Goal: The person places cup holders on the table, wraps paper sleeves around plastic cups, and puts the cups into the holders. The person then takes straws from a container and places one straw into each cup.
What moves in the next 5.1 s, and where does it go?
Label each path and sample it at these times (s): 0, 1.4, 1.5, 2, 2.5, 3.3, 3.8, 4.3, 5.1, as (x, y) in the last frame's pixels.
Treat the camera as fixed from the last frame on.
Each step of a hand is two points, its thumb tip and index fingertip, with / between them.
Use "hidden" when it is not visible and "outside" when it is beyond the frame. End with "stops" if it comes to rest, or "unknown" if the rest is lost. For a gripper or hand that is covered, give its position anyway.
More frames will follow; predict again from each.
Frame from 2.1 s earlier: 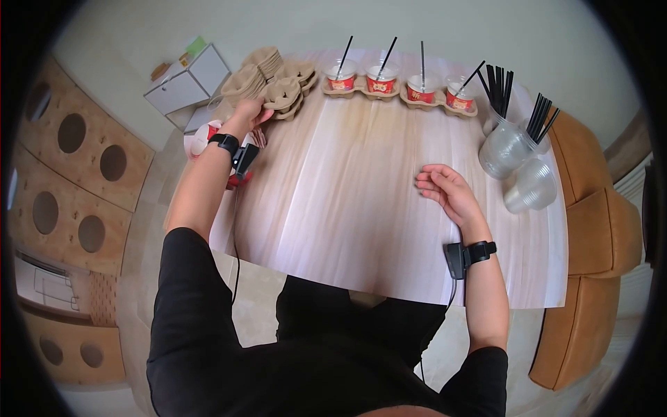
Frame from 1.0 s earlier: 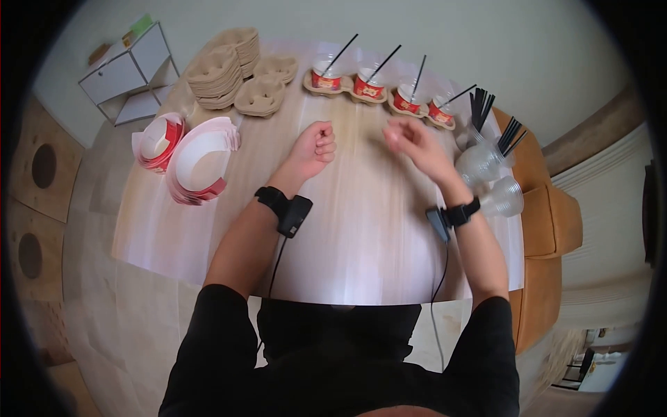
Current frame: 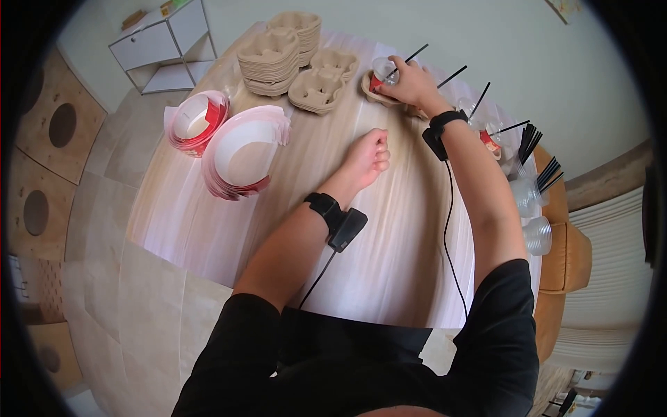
clear plastic cup: (382, 78) (398, 92) (412, 134) (412, 197) (410, 203) (413, 205) (418, 183) (435, 211) (427, 222)
red cartoon-print paper sleeve: (378, 83) (392, 95) (406, 138) (406, 202) (403, 206) (408, 208) (414, 187) (430, 216) (425, 227)
clear plastic lid: (386, 70) (419, 82) (436, 126) (430, 186) (428, 192) (431, 195) (434, 169) (451, 194) (453, 161)
black straw: (409, 58) (451, 71) (464, 113) (461, 186) (550, 171) hidden hidden hidden hidden
left hand: (385, 131)/(378, 141) (374, 124)/(378, 117) (386, 124)/(401, 125) (430, 188)/(434, 184) (430, 186)/(431, 193) (431, 188)/(433, 196) (429, 169)/(438, 176) (444, 210)/(447, 176) (457, 152)/(452, 158)
right hand: (380, 90)/(392, 60) (408, 107)/(417, 65) (425, 155)/(432, 101) (454, 227)/(465, 184) (578, 181)/(581, 174) (548, 144)/(553, 137) (458, 214)/(456, 188) (462, 218)/(457, 192) (455, 219)/(439, 215)

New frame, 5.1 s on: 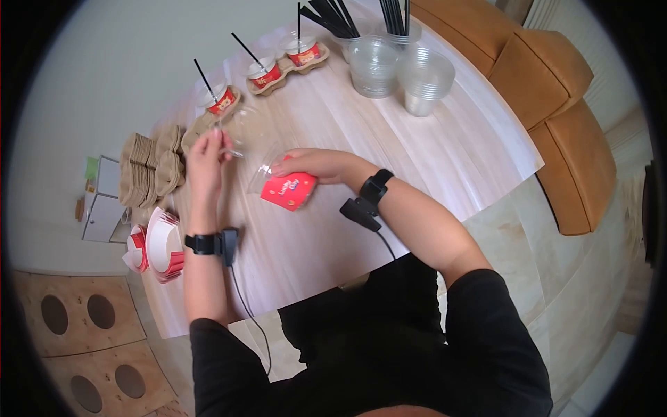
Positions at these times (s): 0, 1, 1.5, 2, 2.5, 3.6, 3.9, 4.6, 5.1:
clear plastic cup: (285, 185) (286, 176) (285, 152) (286, 174) (293, 160) (290, 145) (292, 145) (292, 148) (432, 32)
red cartoon-print paper sleeve: (289, 190) (290, 177) (277, 161) (269, 192) (274, 204) (131, 252) stops
clear plastic lid: (240, 130) (374, 55) (374, 55) (374, 55) (374, 55) hidden hidden hidden hidden
left hand: (220, 131)/(229, 134) (345, 36)/(327, 40) (226, 155)/(225, 146) (256, 186)/(250, 181) (257, 189)/(257, 192) (145, 252)/(137, 242) (146, 258)/(142, 253) (207, 196)/(211, 200) (210, 195)/(215, 196)
right hand: (272, 171)/(269, 178) (272, 155)/(264, 160) (285, 136)/(270, 143) (270, 164)/(262, 164) (276, 153)/(263, 158) (278, 144)/(266, 140) (278, 145)/(267, 140) (283, 138)/(273, 132) (419, 44)/(446, 5)

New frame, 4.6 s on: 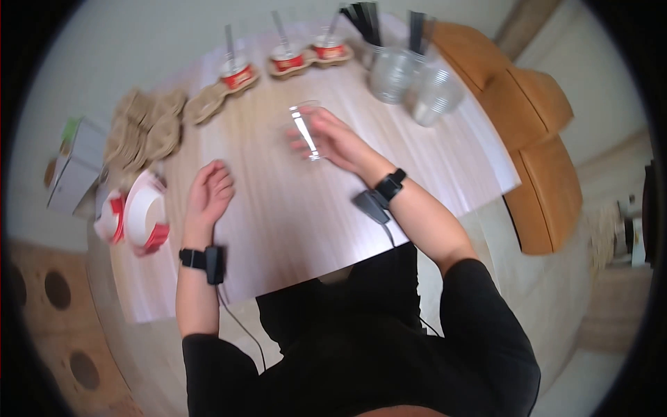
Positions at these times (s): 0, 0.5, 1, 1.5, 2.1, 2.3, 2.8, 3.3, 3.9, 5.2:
clear plastic cup: (307, 131) (459, 58) (437, 87) (437, 87) (437, 87) (437, 87) (437, 87) hidden hidden hidden
clear plastic cup: (237, 73) (237, 73) (237, 73) (237, 73) (237, 73) (233, 69) (235, 65) (276, 116) (318, 164) (320, 174)
red paper sleeve with gold fireworks: (238, 77) (238, 77) (238, 77) (238, 77) (238, 77) (236, 75) (238, 72) (278, 120) (318, 170) (317, 180)
clear plastic lid: (235, 66) (235, 66) (235, 66) (235, 66) (235, 66) (231, 62) (232, 59) (264, 98) (321, 140) (330, 154)
black straw: (230, 46) (230, 46) (230, 46) (230, 46) (230, 46) (229, 48) (226, 45) (264, 67) (330, 113) hidden
left hand: (213, 163)/(218, 167) (216, 162)/(221, 165) (219, 164)/(223, 165) (212, 163)/(220, 160) (245, 73)/(204, 60) (251, 73)/(212, 62) (248, 72)/(219, 58) (264, 122)/(266, 102) (300, 140)/(316, 132) (310, 149)/(321, 138)
right hand: (316, 116)/(300, 110) (455, 66)/(481, 42) (438, 80)/(454, 47) (319, 130)/(309, 129) (322, 128)/(314, 129) (321, 128)/(313, 129) (320, 129)/(312, 130) (332, 108)/(323, 110) (328, 117)/(325, 115) (382, 11)/(384, 8)

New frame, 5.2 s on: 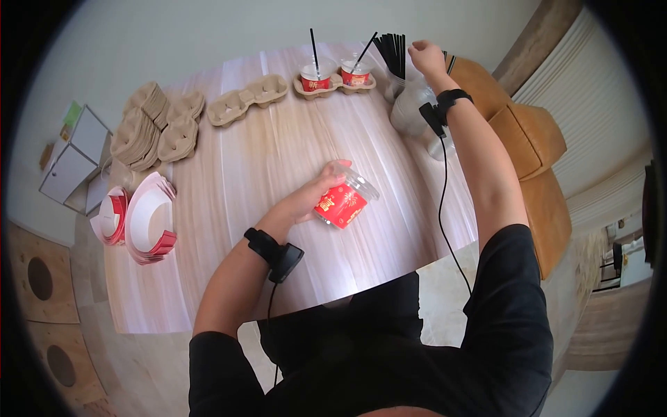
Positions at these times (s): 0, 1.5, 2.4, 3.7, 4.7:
clear plastic cup: (345, 200) (339, 198) (327, 167) (343, 166) (343, 165)
red paper sleeve with gold fireworks: (341, 205) (335, 203) (327, 173) (343, 176) (343, 178)
clear plastic lid: (356, 181) (427, 79) (419, 103) stops
left hand: (342, 175)/(350, 165) (335, 170)/(353, 161) (311, 146)/(332, 144) (321, 158)/(323, 160) (328, 160)/(328, 165)
right hand: (412, 47)/(414, 44) (443, 72)/(443, 72) (368, 125)/(358, 116) (363, 150)/(361, 157) (356, 157)/(363, 159)

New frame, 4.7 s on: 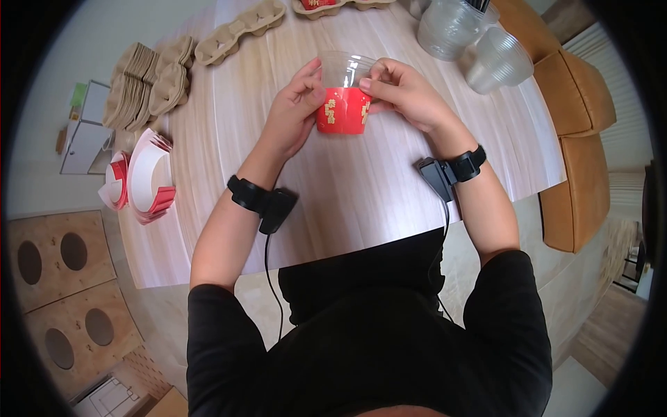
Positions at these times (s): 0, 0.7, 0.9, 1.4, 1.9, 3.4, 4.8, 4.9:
clear plastic cup: (345, 94) (351, 91) (351, 82) (375, 61) (374, 54) (515, 43) (499, 56) (499, 56)
red paper sleeve with gold fireworks: (344, 111) (349, 112) (346, 109) (344, 142) (129, 154) (149, 176) stops
left hand: (324, 88)/(325, 94) (334, 101)/(335, 99) (323, 93)/(331, 98) (316, 148)/(333, 139) (124, 172)/(128, 160) (236, 115)/(245, 113) (325, 15)/outside outside
right hand: (362, 83)/(374, 85) (364, 91)/(376, 80) (368, 84)/(377, 80) (401, 69)/(376, 57) (392, 54)/(382, 61) (533, 54)/(539, 54) (383, 71)/(400, 86) (383, 68)/(402, 84)

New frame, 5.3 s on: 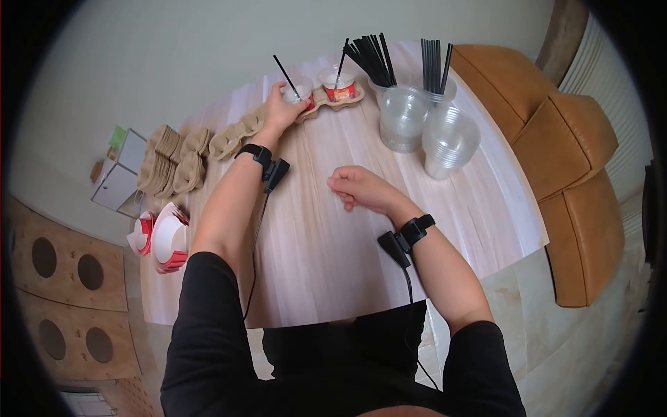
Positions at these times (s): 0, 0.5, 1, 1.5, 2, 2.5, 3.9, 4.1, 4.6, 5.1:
clear plastic cup: (299, 98) (272, 98) (325, 234) (316, 228) (311, 219) (315, 227) (297, 217) (294, 219) (296, 215) (297, 215)
red paper sleeve with gold lettering: (304, 105) (280, 100) (327, 239) (316, 233) (311, 225) (314, 232) (295, 223) (292, 225) (295, 220) (296, 221)
clear plastic lid: (296, 91) (256, 93) (321, 210) (319, 207) (312, 199) (320, 209) (319, 165) (320, 166) (397, 109) (402, 112)
black straw: (287, 76) (239, 77) (318, 188) (326, 180) (375, 68) (388, 52) hidden hidden hidden hidden
left hand: (309, 102)/(284, 84) (271, 96)/(251, 85) (305, 230)/(316, 198) (297, 207)/(325, 202) (293, 200)/(312, 194) (297, 206)/(316, 191) (278, 194)/(300, 174) (269, 194)/(294, 171) (273, 191)/(300, 177) (275, 192)/(302, 178)
right hand: (329, 180)/(340, 191) (332, 177)/(332, 186) (322, 186)/(312, 188) (322, 197)/(322, 194) (381, 49)/(370, 59) (385, 45)/(387, 48) (333, 169)/(332, 174) (337, 167)/(341, 180) (402, 114)/(390, 117) (412, 114)/(397, 116)

